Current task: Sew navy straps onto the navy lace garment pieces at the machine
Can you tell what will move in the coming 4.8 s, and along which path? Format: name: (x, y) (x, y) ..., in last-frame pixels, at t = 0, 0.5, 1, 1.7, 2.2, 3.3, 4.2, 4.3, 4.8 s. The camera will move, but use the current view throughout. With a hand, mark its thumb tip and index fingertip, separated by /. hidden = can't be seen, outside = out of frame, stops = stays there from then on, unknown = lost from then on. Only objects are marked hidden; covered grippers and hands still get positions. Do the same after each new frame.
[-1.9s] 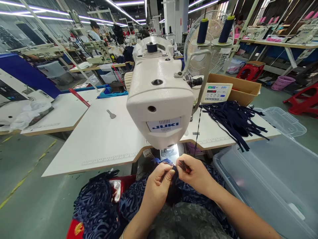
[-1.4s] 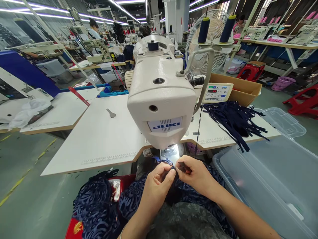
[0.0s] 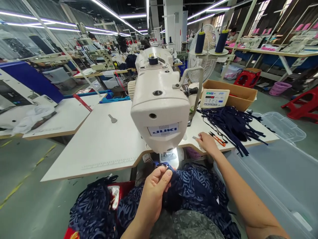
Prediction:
navy lace garment piece: (190, 188) (190, 189) (180, 193) (179, 192) (178, 192) (177, 193) (179, 194) stops
small flat grey strip: (195, 137) (195, 139) (175, 170) (175, 170) (173, 167) (171, 168) (173, 169) (173, 169) (172, 171)
left hand: (171, 171)/(175, 169) (172, 172)/(174, 173) (174, 172)/(174, 172) (173, 173)/(173, 173) (175, 172)/(175, 174) (174, 173)/(176, 174) (172, 177)/(173, 180) stops
right hand: (196, 138)/(198, 136) (196, 139)/(195, 139) (184, 179)/(174, 171) (182, 177)/(175, 167) (181, 175)/(174, 165) (181, 177)/(173, 167) (185, 175)/(175, 167) (185, 177)/(175, 168) (182, 179)/(173, 169)

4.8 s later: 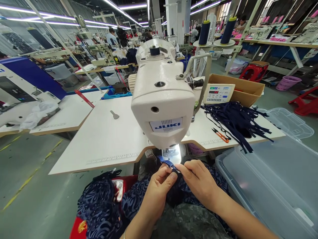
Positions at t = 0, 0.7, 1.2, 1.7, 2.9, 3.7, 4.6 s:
navy lace garment piece: (181, 191) (195, 196) (197, 185) (188, 187) (186, 186) stops
left hand: (175, 175)/(174, 177) (188, 188)/(186, 198) (188, 189)/(186, 197) (171, 167)/(174, 163) (171, 171)/(179, 164) stops
right hand: (184, 175)/(175, 165) (189, 172)/(179, 173) (200, 163)/(197, 167) (185, 164)/(186, 174) (179, 156)/(174, 153) (180, 159)/(172, 155) (184, 158)/(177, 153)

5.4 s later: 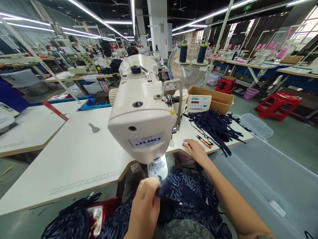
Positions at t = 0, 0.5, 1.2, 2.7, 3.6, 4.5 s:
navy lace garment piece: (181, 194) (176, 197) (170, 208) (169, 209) (170, 208) (170, 205)
orange thread snips: (204, 141) (201, 142) (169, 181) (171, 185) (172, 193) (172, 189)
left hand: (156, 187)/(160, 187) (152, 178)/(155, 174) (158, 183)/(158, 177) (161, 183)/(157, 181) (163, 181)/(158, 179) (162, 180)/(160, 181)
right hand: (185, 144)/(182, 143) (202, 141)/(202, 143) (162, 184)/(163, 183) (167, 184)/(171, 190) (171, 182)/(166, 182) (169, 179)/(166, 180)

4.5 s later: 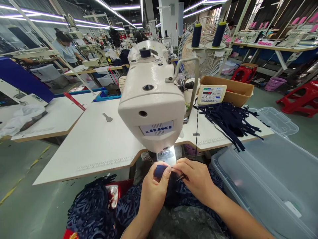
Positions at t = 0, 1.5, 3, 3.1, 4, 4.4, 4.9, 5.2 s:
orange thread snips: (181, 177) (192, 176) hidden hidden hidden hidden hidden hidden
left hand: (170, 168)/(169, 169) (170, 184)/(178, 178) (171, 173)/(173, 180) (169, 171)/(172, 177) (170, 173)/(174, 173) stops
right hand: (178, 168)/(175, 169) (181, 173)/(178, 174) (182, 162)/(179, 164) (187, 163)/(182, 168) (176, 176)/(179, 185) (176, 175)/(184, 184) (176, 174)/(178, 181) (176, 174)/(178, 182)

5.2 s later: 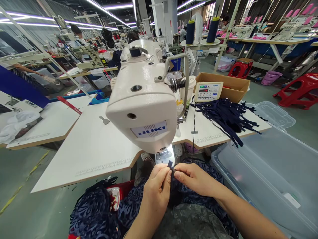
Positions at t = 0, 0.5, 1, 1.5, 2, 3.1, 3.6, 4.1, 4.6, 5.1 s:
navy lace garment piece: (179, 191) (179, 193) (181, 191) (181, 191) (182, 187) (181, 193) (182, 192) (182, 193) (184, 191) (181, 197)
orange thread snips: hidden hidden hidden (182, 167) hidden hidden hidden hidden hidden (186, 175)
left hand: (168, 174)/(173, 173) (169, 175)/(174, 173) (169, 172)/(173, 175) (171, 171)/(176, 176) (170, 170)/(174, 174) (171, 173)/(176, 174) (171, 175)/(175, 171) (171, 174)/(175, 172) (174, 176)/(180, 180) (173, 178)/(173, 177)
right hand: (174, 174)/(178, 182) (175, 175)/(179, 182) (176, 172)/(174, 163) (176, 168)/(176, 170) (177, 167)/(179, 166) (175, 173)/(183, 181) (177, 173)/(182, 181) (176, 175)/(182, 182) (176, 162)/(180, 169) (172, 182)/(172, 166)

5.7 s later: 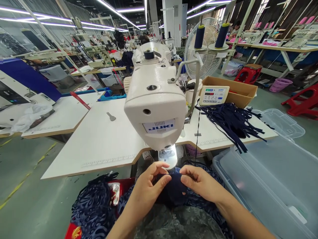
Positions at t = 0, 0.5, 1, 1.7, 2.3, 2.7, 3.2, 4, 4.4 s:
navy lace garment piece: (180, 190) (178, 193) (177, 192) (178, 202) (187, 195) (182, 212) (175, 191) (174, 186) (175, 184)
orange thread snips: (187, 176) (186, 177) (185, 172) (189, 179) hidden hidden hidden (179, 173) (185, 163)
left hand: (170, 177)/(168, 167) (169, 178)/(170, 179) (166, 168)/(167, 175) (173, 179)/(176, 181) (197, 206)/(196, 200) (187, 205)/(190, 212) (163, 166)/(168, 166) (169, 166)/(171, 163) (167, 164)/(170, 161)
right hand: (181, 176)/(181, 183) (173, 178)/(176, 183) (173, 173)/(174, 169) (177, 177)/(175, 177) unknown

